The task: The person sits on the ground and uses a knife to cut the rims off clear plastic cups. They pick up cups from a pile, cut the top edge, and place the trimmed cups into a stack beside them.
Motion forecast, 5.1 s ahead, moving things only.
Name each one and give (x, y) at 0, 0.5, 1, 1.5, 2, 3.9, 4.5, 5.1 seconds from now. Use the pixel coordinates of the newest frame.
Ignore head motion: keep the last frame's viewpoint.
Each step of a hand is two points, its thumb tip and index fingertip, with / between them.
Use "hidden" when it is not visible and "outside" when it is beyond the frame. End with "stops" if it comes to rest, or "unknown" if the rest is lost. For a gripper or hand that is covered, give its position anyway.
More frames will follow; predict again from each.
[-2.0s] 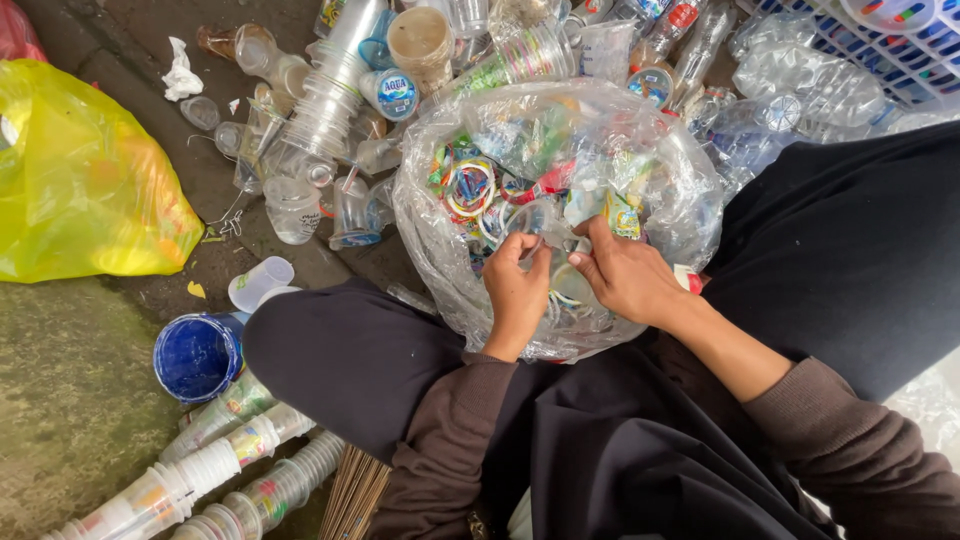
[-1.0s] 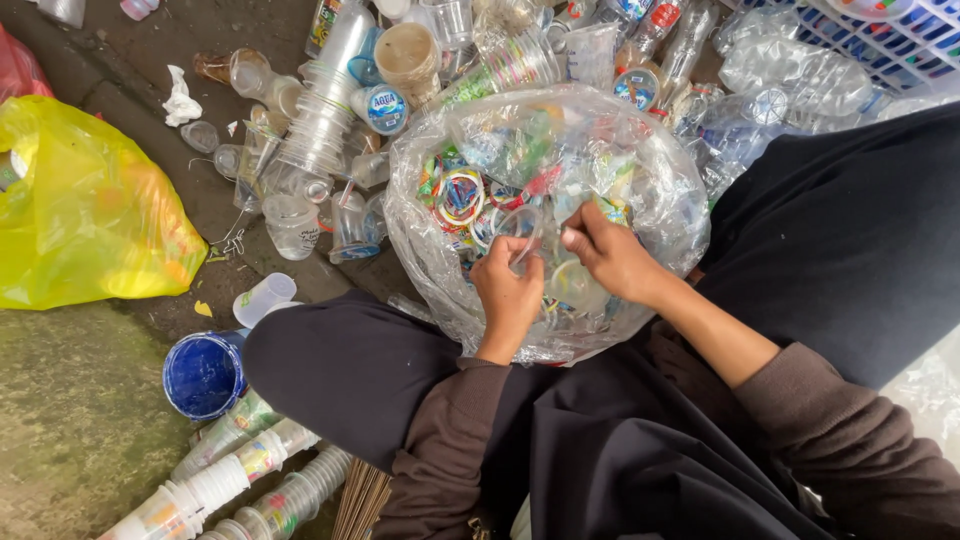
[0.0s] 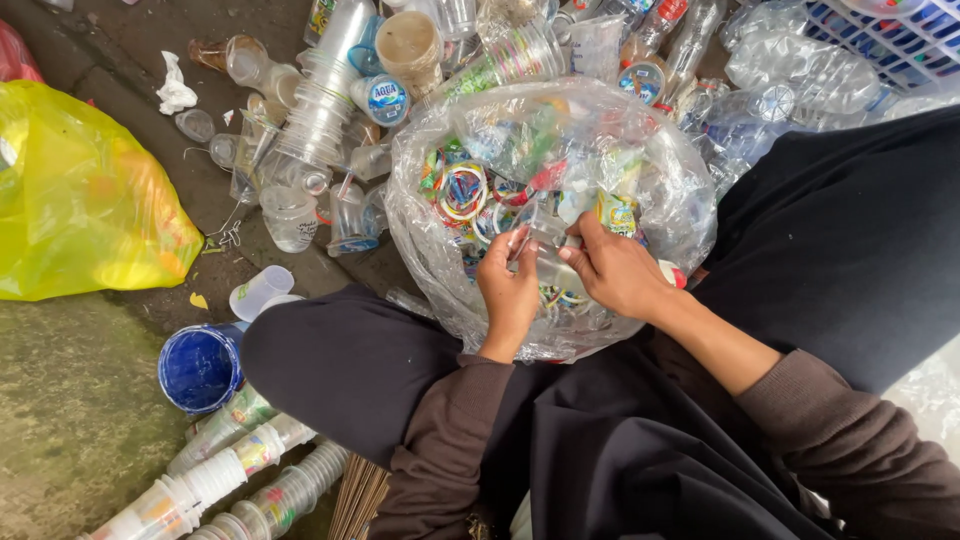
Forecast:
red and white utility knife: (630, 261) (628, 213) (610, 231) (628, 231) (658, 249) (562, 232) (555, 239) (565, 219)
tall clear plastic cup: (540, 234) (530, 231) (547, 229) (554, 242) (536, 273) outside outside outside
left hand: (536, 242)/(532, 236) (549, 258)/(551, 263) (565, 258)/(553, 257) (570, 280)/(540, 254) (489, 333)/(445, 288) outside outside (270, 423)/(218, 405)
right hand: (566, 253)/(574, 239) (588, 207)/(596, 206) (574, 247)/(572, 238) (587, 236)/(587, 218) (621, 219)/(607, 201) (532, 219)/(525, 209) (525, 222)/(516, 211) (535, 194)/(528, 183)

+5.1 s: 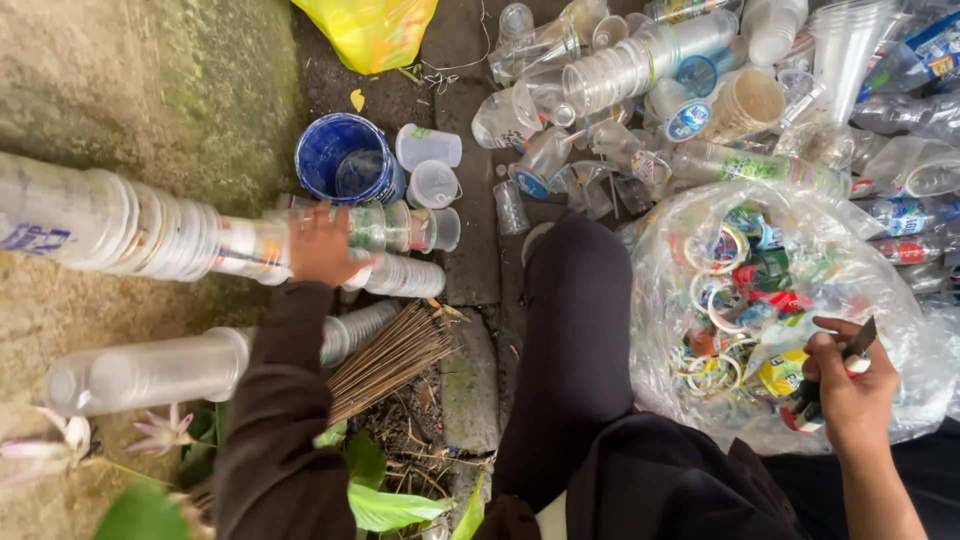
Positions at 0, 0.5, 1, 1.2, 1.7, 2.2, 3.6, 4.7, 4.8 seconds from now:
red and white utility knife: (828, 381) (834, 357) (856, 359) (848, 375) (843, 378) (827, 366) (878, 362) (854, 369) (860, 367)
short cup stack with purple lettering: (53, 213) hidden hidden hidden (104, 213) (102, 288) (119, 232) (15, 227) (15, 219)
long stack of white and clear cups: (255, 249) (255, 249) (255, 249) (283, 248) (282, 263) (276, 277) (294, 278) (271, 239) (268, 240)
short stack of green-printed cups: (375, 228) (348, 230) (377, 211) stops
clear cup with red and white label: (437, 229) (432, 223) (485, 202) stops
left hand: (364, 263)/(342, 210) (403, 219)/(400, 243) (331, 173)/(290, 171) (224, 184)/(143, 156) (179, 228)/(56, 230) (183, 263)/(76, 307) (230, 145)/(131, 220) (73, 207)/outside (85, 196)/outside
right hand: (824, 340)/(822, 326) (825, 325)/(822, 311) (838, 340)/(834, 326) (830, 338)/(828, 323) (834, 343)/(834, 325) (818, 335)/(818, 317) (852, 329)/(852, 310) (845, 336)/(846, 319) (848, 335)/(850, 318)

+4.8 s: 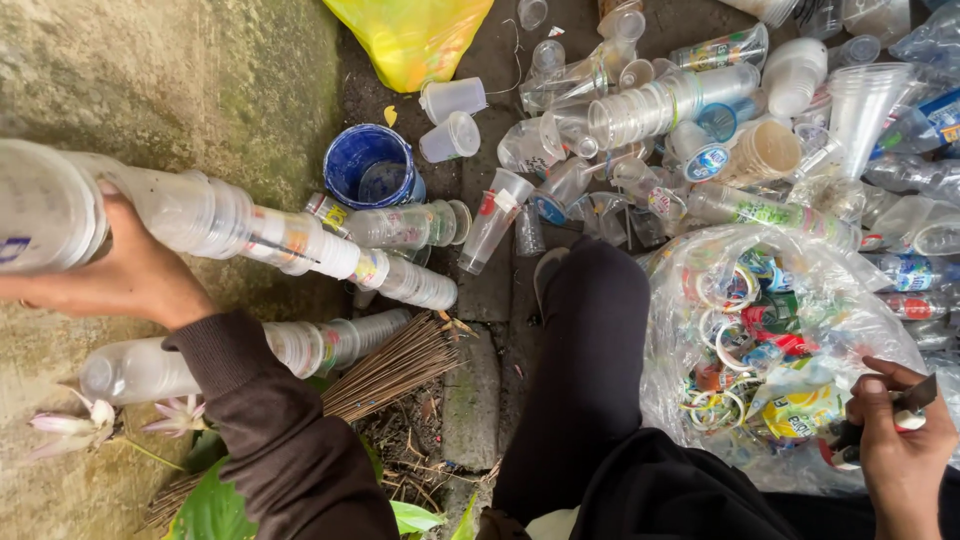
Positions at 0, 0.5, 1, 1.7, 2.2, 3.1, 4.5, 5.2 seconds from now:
red and white utility knife: (879, 420) (896, 422) (958, 462) (933, 428) (897, 406) (889, 403) (886, 458) (836, 497)
plain clear plastic cup: hidden hidden hidden hidden hidden hidden (653, 208) (788, 419)
short cup stack with purple lettering: (38, 207) (143, 198) (456, 168) (467, 173) stops
long stack of white and clear cups: (282, 240) (322, 234) stops
clear cup with red and white label: (495, 219) (495, 219) (495, 219) (503, 247) (508, 266) (468, 252) (495, 232) hidden
left hand: (108, 186)/outside (227, 187)/(99, 251) (483, 179)/(472, 189) (522, 202)/(528, 174) (556, 264)/(551, 253) (532, 253)/(526, 248) (630, 212)/(629, 209) (762, 410)/(762, 424)
right hand: (868, 385)/(871, 368) (890, 383)/(893, 364) (952, 408)/(957, 389) (923, 394)/(927, 379) (885, 375)/(890, 358) (874, 375)/(881, 357) (868, 431)/(871, 416) (769, 474)/(825, 426)

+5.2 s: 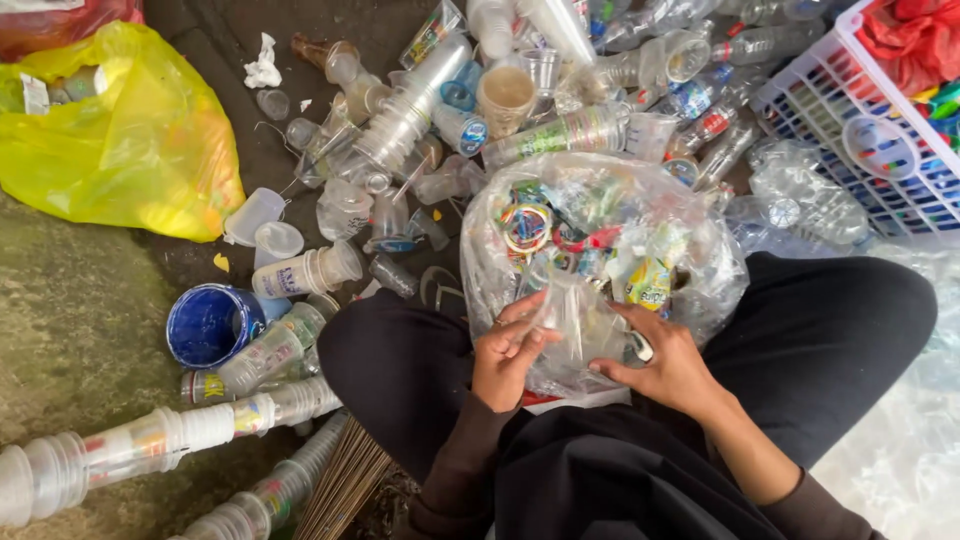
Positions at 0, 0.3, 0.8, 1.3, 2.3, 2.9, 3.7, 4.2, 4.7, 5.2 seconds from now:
red and white utility knife: (642, 348) (664, 351) (653, 342) (509, 412) (507, 448) (661, 325) (641, 326) (621, 354) (621, 353) (646, 352)
clear cup with blue-printed rim: hidden hidden hidden hidden (482, 149) (577, 320) (551, 288) (547, 286) (550, 299) (547, 303)
plain clear plastic cup: (573, 318) (586, 311) (557, 276) (417, 101) hidden hidden hidden hidden hidden hidden
left hand: (544, 329)/(555, 338) (558, 304)/(533, 292) (567, 249)/(525, 221) (448, 102)/(407, 111) (522, 175)/(450, 140) (597, 353)/(567, 271) (584, 315)/(567, 307) (574, 304)/(567, 318) (582, 312)/(577, 331) (578, 323)/(563, 326)
right hand: (594, 365)/(604, 301) (624, 351)/(631, 321) (612, 333)/(622, 303) (504, 452)/(493, 436) (501, 468)/(481, 463) (622, 324)/(621, 315) (645, 322)/(629, 306) (615, 358)/(612, 332) (616, 360)/(614, 333) (603, 358)/(611, 319)

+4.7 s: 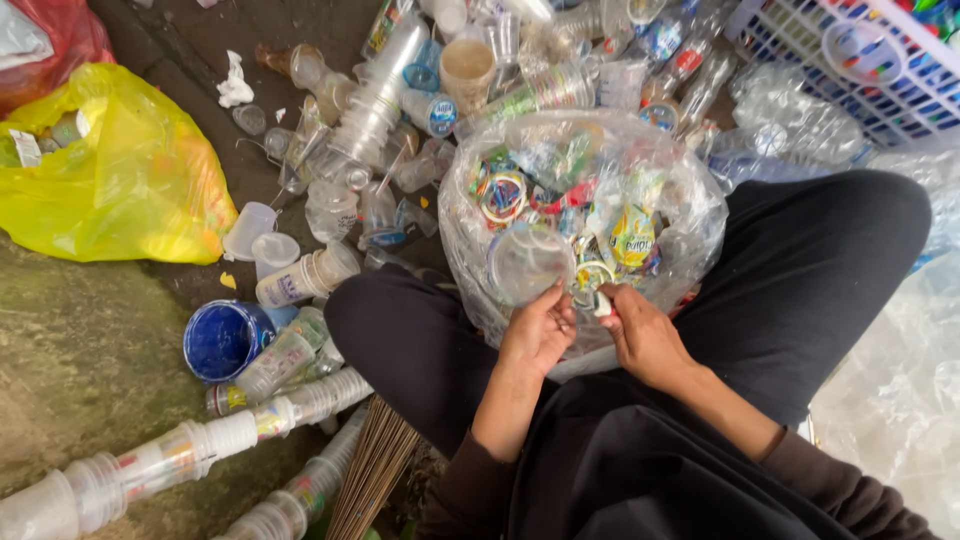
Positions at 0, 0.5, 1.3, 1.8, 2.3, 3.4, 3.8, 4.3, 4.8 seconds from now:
red and white utility knife: (606, 306) (630, 302) (633, 301) (629, 306) (632, 299) (610, 286) (610, 282) (652, 258) (634, 305)
left hand: (563, 272)/(562, 291) (560, 282)/(546, 288) (549, 288)/(543, 293) (536, 283)/(531, 303) (543, 290)/(537, 296) (555, 273)/(558, 284) (559, 279)/(535, 273) (541, 284)/(512, 265) (531, 283)/(482, 251)
right hand: (601, 314)/(598, 289) (587, 312)/(592, 274) (591, 306)/(594, 276) (593, 315)/(591, 282) (597, 306)/(596, 275) (578, 291)/(593, 301) (585, 291)/(598, 297) (615, 251)/(621, 248) (589, 302)/(604, 280)

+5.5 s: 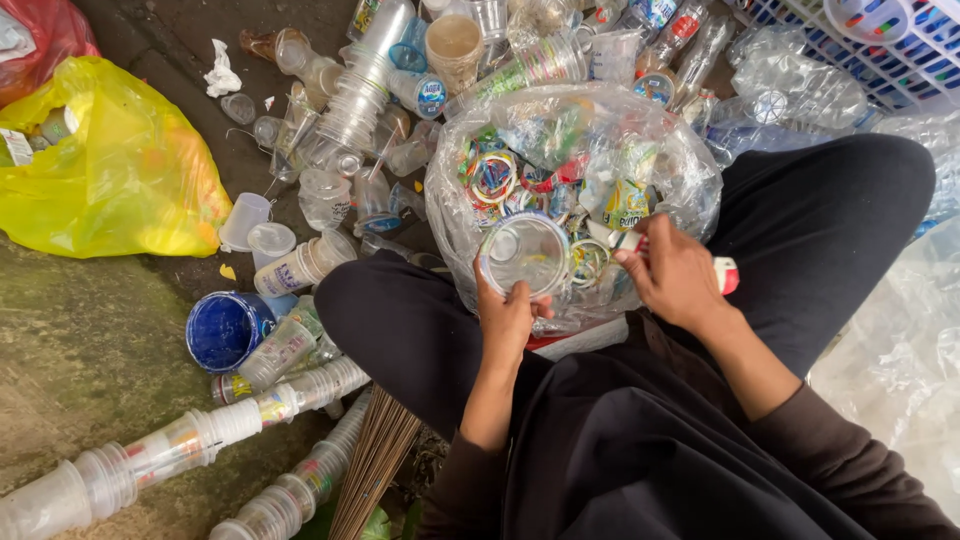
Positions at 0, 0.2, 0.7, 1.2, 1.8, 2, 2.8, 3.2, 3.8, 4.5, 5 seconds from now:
red and white utility knife: (667, 256) (631, 283) (640, 276) (656, 279) (671, 242) (625, 262) (603, 285) (617, 274) (596, 271) (604, 274) (657, 245)
clear cup with blue-printed rim: (523, 256) (523, 254) (536, 255) (533, 249) (537, 274) (550, 271) (543, 253) (541, 264) (535, 263) (570, 258) (570, 255)
left hand: (519, 283)/(484, 241) (523, 278)/(488, 240) (533, 283)/(515, 245) (530, 279)/(514, 237) (513, 284)/(513, 259) (529, 279)/(525, 254) (539, 287)/(518, 238) (547, 295)/(534, 247) (538, 295)/(528, 243) (566, 274)/(551, 260) (554, 272)/(545, 286)
right hand: (617, 260)/(636, 235) (588, 297)/(601, 268) (600, 284)/(604, 242) (591, 277)/(572, 251) (669, 210)/(652, 184) (593, 270)/(601, 260) (564, 290)/(577, 262) (573, 275)/(584, 253) (574, 278)/(574, 236) (583, 266)/(562, 239) (627, 224)/(612, 193)

